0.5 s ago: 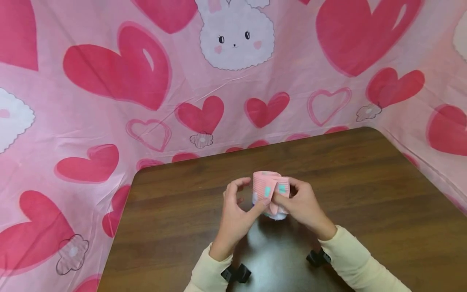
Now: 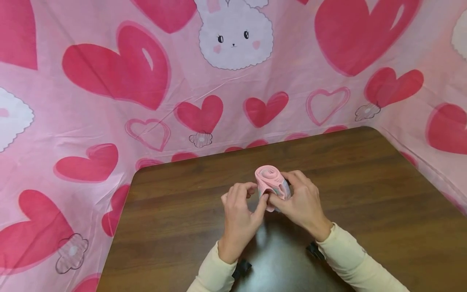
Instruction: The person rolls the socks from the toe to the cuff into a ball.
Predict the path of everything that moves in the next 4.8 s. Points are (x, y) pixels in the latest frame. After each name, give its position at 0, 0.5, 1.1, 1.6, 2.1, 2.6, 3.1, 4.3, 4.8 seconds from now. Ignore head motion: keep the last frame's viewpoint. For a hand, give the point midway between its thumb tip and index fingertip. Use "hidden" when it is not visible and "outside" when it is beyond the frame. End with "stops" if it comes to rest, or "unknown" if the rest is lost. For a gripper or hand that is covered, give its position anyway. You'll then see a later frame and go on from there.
pink patterned rolled socks: (271, 186) (273, 183) (271, 188) (264, 205) (262, 207) (261, 204) (266, 196) (267, 202) (274, 186)
right hand: (274, 187) (278, 184) (279, 187) (266, 208) (270, 206) (263, 206) (267, 202) (277, 207) unknown

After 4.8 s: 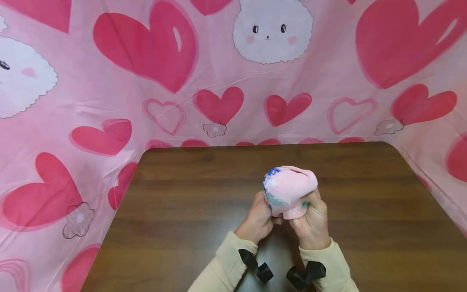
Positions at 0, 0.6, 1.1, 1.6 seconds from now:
pink patterned rolled socks: (289, 190) (280, 187) (268, 189) (260, 180)
left hand: (285, 198) (281, 191) (272, 184) (264, 173)

